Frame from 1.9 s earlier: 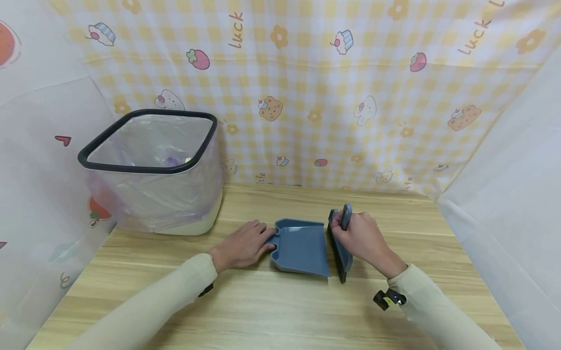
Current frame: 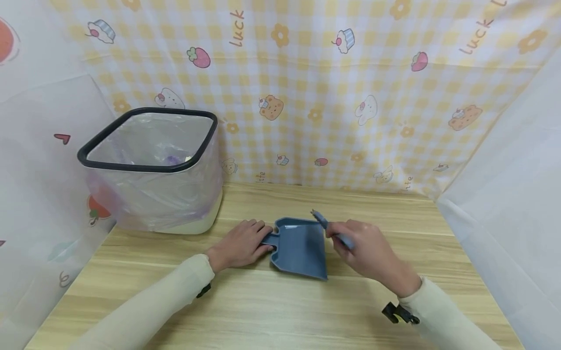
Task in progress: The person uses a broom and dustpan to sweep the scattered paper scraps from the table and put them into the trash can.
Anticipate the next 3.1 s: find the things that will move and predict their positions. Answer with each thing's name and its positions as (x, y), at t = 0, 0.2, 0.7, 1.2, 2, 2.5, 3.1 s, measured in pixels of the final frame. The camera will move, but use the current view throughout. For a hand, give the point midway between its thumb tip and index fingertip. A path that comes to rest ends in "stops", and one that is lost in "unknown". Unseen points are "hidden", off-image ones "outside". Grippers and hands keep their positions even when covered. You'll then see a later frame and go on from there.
blue hand brush with black bristles: (330, 229) (316, 237) (311, 251) stops
right hand: (328, 240) (324, 256) (308, 270) stops

